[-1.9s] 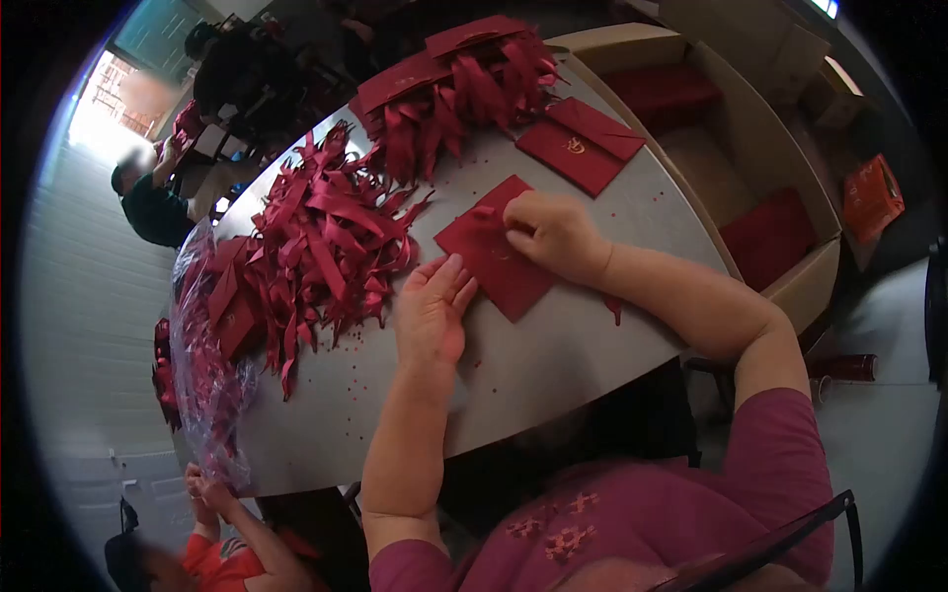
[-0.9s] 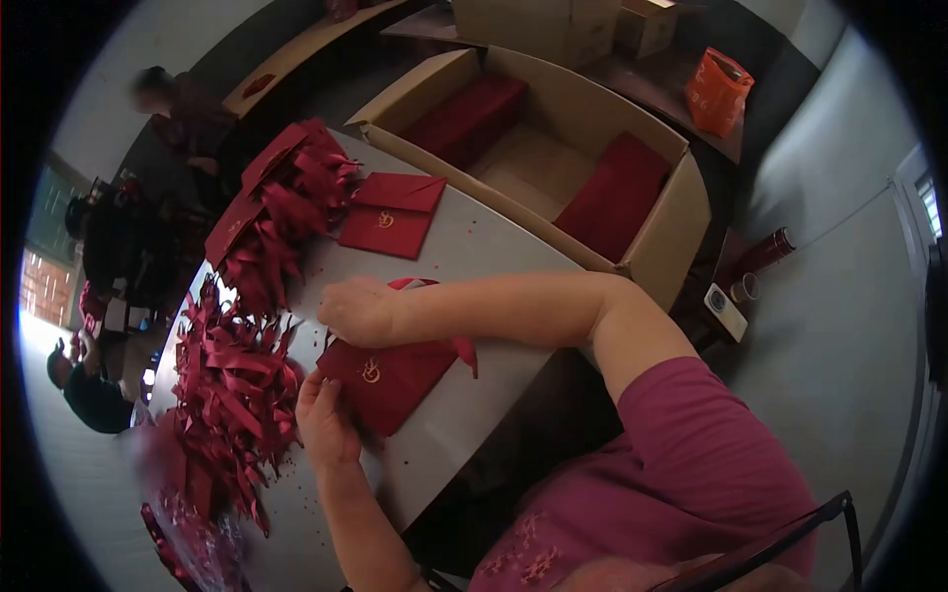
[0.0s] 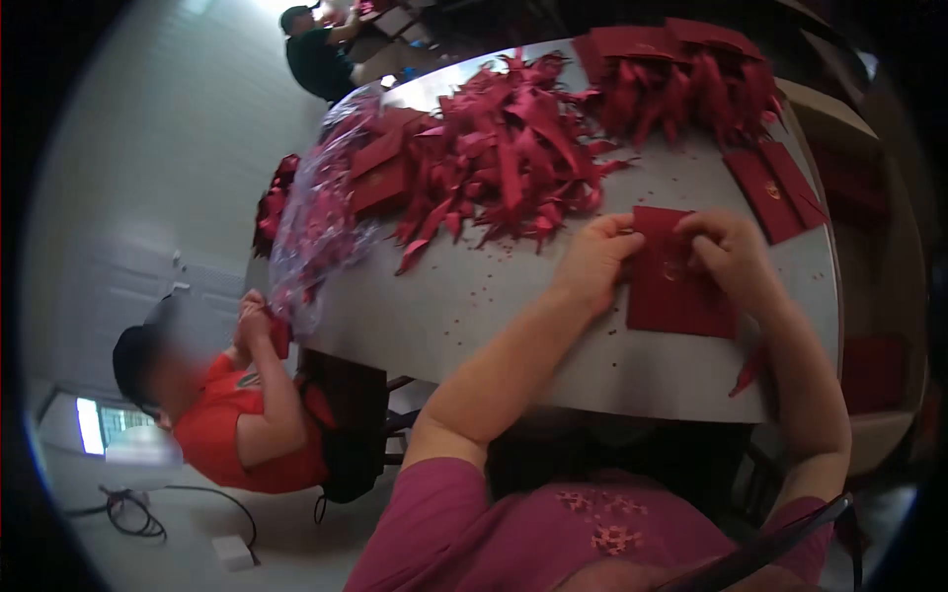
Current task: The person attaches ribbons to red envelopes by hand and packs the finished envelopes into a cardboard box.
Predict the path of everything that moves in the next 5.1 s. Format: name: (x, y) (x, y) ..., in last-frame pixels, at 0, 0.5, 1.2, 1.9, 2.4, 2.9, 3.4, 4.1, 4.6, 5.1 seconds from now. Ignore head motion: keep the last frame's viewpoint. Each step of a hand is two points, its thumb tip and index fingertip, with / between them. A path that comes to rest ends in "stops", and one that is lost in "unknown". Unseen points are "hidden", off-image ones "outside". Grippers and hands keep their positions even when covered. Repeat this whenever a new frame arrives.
red paper envelope with gold logo: (678, 274) (684, 274) (680, 286) (674, 278) (675, 278) (678, 270) (673, 254) (682, 279) (694, 311) (680, 316)
red satin ribbon: (751, 367) (752, 377) (747, 379) (748, 381) (756, 378) (757, 379) (755, 383) (752, 399) (757, 392) (743, 388)
left hand: (642, 236)/(649, 220) (641, 227)/(647, 217) (641, 228)/(647, 230) (641, 219)/(653, 217) (647, 223)/(664, 216) (648, 255)/(669, 221) (650, 237)/(653, 215) (661, 243)/(661, 229) (655, 244)/(668, 239) (652, 254)/(660, 247)
right hand: (692, 240)/(681, 231) (682, 230)/(676, 226) (680, 232)/(676, 226) (666, 258)/(664, 249) (672, 258)/(670, 253) (673, 250)/(671, 248) (679, 237)/(680, 234) (686, 255)/(690, 244) (689, 254)/(694, 253) (669, 261)/(671, 252)

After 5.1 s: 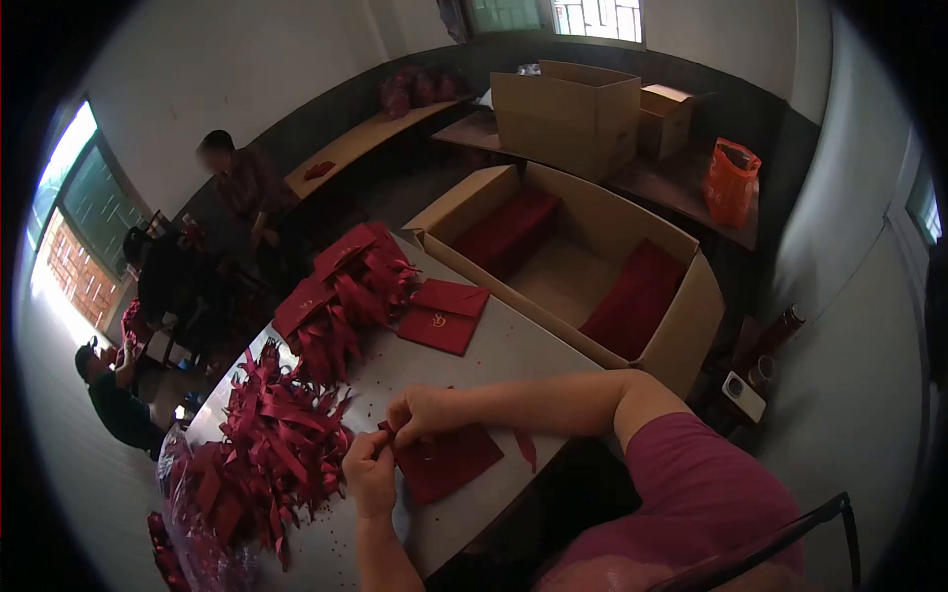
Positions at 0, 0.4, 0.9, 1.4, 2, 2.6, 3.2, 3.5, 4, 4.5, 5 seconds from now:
red paper envelope with gold logo: (444, 456) (447, 439) (425, 439) (418, 431) (426, 430) (441, 434) (430, 433) (428, 434) (430, 427) (425, 422) (416, 409)
red satin ribbon: (524, 445) (499, 424) (425, 393) (374, 400) (403, 391) (398, 416) (392, 405) (396, 404) (395, 404) (399, 395) (399, 390)
left hand: (388, 444)/(388, 437) (364, 447)/(372, 434) (358, 448)/(359, 451) (346, 444)/(340, 442) (387, 448)/(383, 446) (404, 449)/(396, 448) (385, 442)/(378, 445) (400, 459)/(389, 438) (394, 445)/(388, 440) (400, 445)/(397, 440) (413, 443)/(401, 436)
right hand: (398, 439)/(397, 432) (429, 443)/(405, 420) (459, 364)/(456, 366) (397, 310)/(373, 299) (408, 435)/(400, 432) (430, 447)/(425, 446) (427, 442)/(422, 439) (428, 441)/(424, 438) (419, 440)/(416, 437) (417, 440)/(415, 434) (420, 434)/(416, 428)

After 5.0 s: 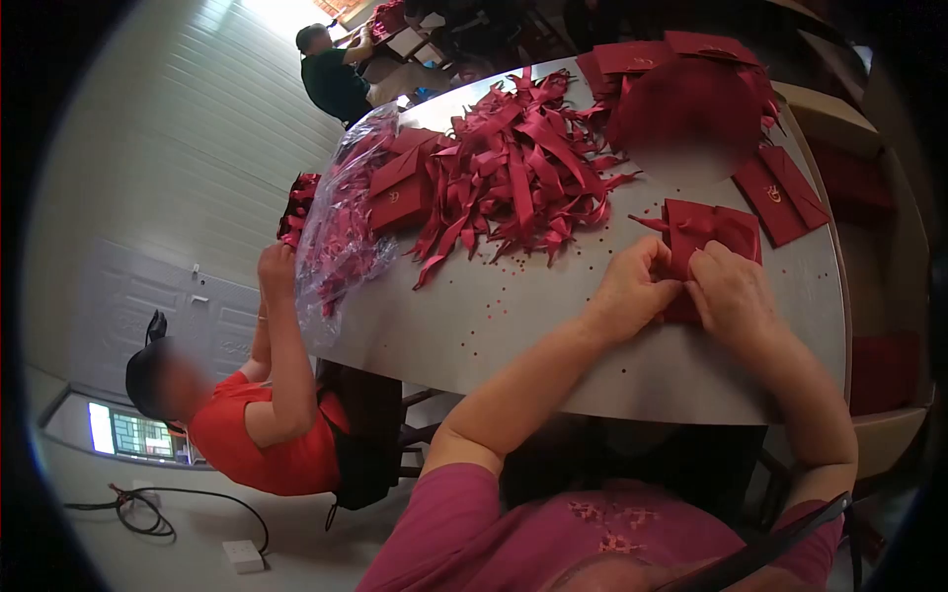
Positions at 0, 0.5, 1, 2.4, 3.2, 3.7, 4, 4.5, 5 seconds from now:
red paper envelope with gold logo: (708, 255) (710, 254) (709, 242) (712, 265) (702, 270) (703, 266) (701, 267) stops
red satin ribbon: (718, 225) (714, 230) (714, 227) (717, 222) (707, 244) (705, 240) (696, 231) (640, 268) (654, 275)
left hand: (683, 286)/(677, 267) (680, 277)/(682, 266) (674, 279)/(677, 267) (673, 284)/(688, 278) (649, 284)/(648, 289) (641, 252)/(640, 246) (634, 256)/(626, 252) (583, 273)/(570, 273) (595, 244)/(603, 216)
right hand: (698, 285)/(702, 276) (691, 298)/(693, 286) (693, 287)/(700, 280) (744, 218)/(755, 226) (722, 214)/(718, 200) (733, 205)/(720, 190) (734, 199)/(717, 194) (739, 192)/(707, 201) (739, 193)/(704, 205)

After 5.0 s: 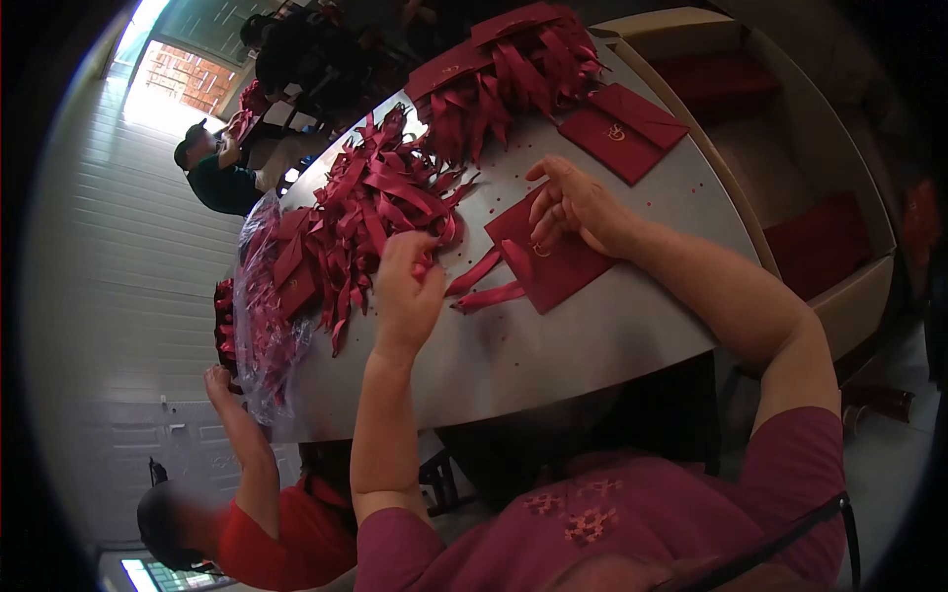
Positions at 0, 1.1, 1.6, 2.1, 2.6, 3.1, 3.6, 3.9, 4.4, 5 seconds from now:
red paper envelope with gold logo: (551, 247) (574, 275) (554, 269) (551, 271) (551, 255) (542, 272) (542, 269) (543, 266) (533, 269) (525, 261)
red satin ribbon: (501, 271) (522, 343) (461, 282) (462, 271) (448, 271) (501, 332) (526, 332) hidden hidden hidden
red satin ribbon: hidden hidden hidden (367, 276) (415, 149) (531, 237) (524, 245) (520, 244) (515, 243) (640, 233)
left hand: (435, 268)/(432, 240) (509, 235)/(475, 236) (538, 273)/(499, 222) (535, 267)/(488, 233) (508, 243)/(494, 233) (498, 242)/(497, 235) (488, 240)/(479, 223) (485, 239)/(469, 214) (480, 241)/(465, 219) (473, 232)/(457, 225)
right hand: (550, 158)/(531, 183) (618, 82)/(587, 101) (427, 221)/(418, 218) (389, 277)/(388, 273) outside (534, 228)/(524, 228) (529, 245)/(531, 238) (528, 245)/(528, 239) (524, 244)/(521, 238) (497, 241)/(501, 234)

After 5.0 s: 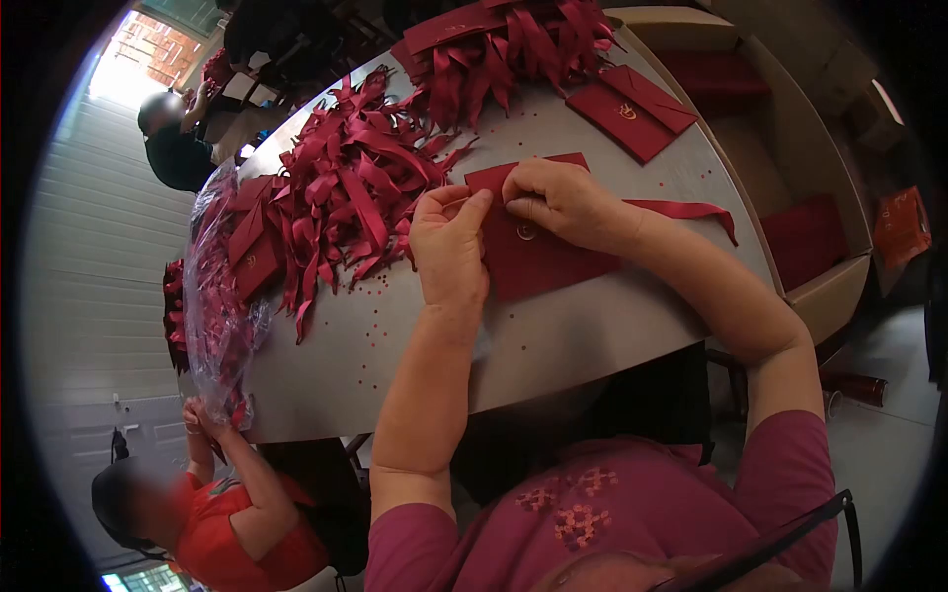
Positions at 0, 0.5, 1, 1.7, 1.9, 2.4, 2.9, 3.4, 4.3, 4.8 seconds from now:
red paper envelope with gold logo: (542, 232) (548, 239) (540, 246) (562, 228) (572, 234) (575, 237) (547, 228) (551, 225) (579, 213) (582, 216)
red satin ribbon: hidden hidden hidden hidden hidden (518, 268) (481, 250) (481, 250) hidden hidden
red satin ribbon: (670, 210) (699, 219) (668, 225) (705, 229) (712, 235) (701, 230) (589, 190) (578, 191) (547, 182) (547, 189)
left hand: (483, 196)/(464, 188) (492, 199)/(486, 195) (490, 204)/(482, 203) (502, 200)/(502, 185) (513, 207)/(513, 193) (502, 225)/(492, 220) (455, 216)/(454, 217) (461, 206)/(451, 212) (519, 222)/(517, 215) (532, 226)/(519, 212)
right hand: (512, 208)/(516, 201) (517, 197)/(519, 190) (505, 205)/(501, 197) (518, 181)/(512, 180) (528, 199)/(522, 194) (547, 237)/(521, 182) (698, 193)/(687, 175) (630, 136)/(587, 82) (561, 215)/(554, 208) (564, 201)/(561, 191)

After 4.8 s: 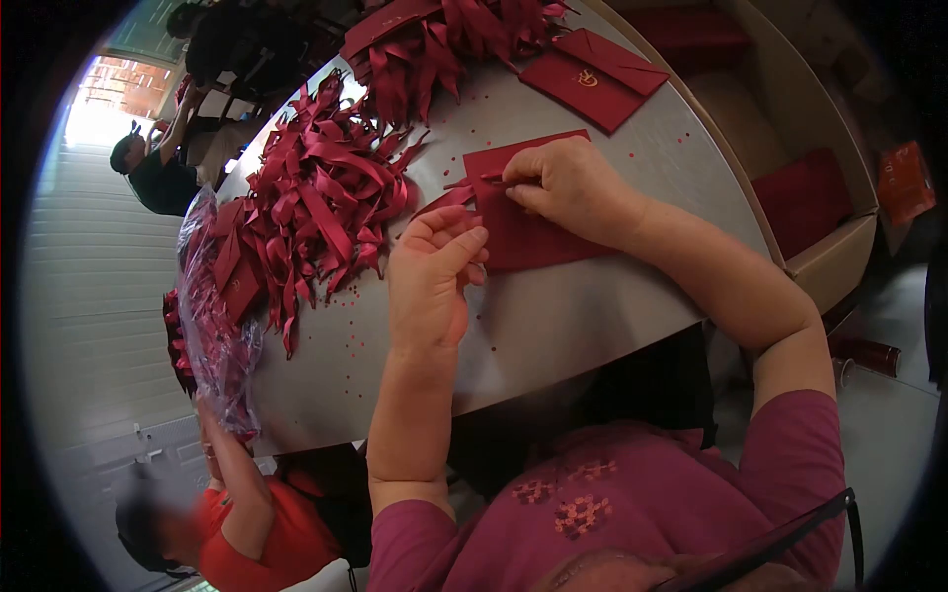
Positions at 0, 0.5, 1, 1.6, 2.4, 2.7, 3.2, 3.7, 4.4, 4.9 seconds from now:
red paper envelope with gold logo: (536, 204) (542, 222) (534, 223) (524, 214) (504, 196) (492, 208) (469, 219) (475, 201) (507, 184) (509, 185)
red satin ribbon: (496, 179) (495, 184) (485, 188) (479, 192) (480, 174) (470, 182) (439, 203) (454, 201) (521, 187) (512, 166)
left hand: (478, 226)/(465, 210) (503, 248)/(488, 217) (498, 257)/(486, 212) (488, 237)/(461, 204) (472, 228)/(464, 215) (460, 223)/(454, 211) (445, 235)/(442, 220) (459, 239)/(456, 188) (463, 231)/(455, 213) (470, 233)/(474, 224)
right hand: (515, 191)/(513, 179) (514, 188)/(513, 183) (512, 191)/(502, 183) (513, 200)/(497, 188) (518, 229)/(507, 218) (520, 225)/(512, 223) (480, 230)/(471, 228) (488, 208)/(493, 207) (505, 149)/(521, 148) (520, 154)/(529, 140)

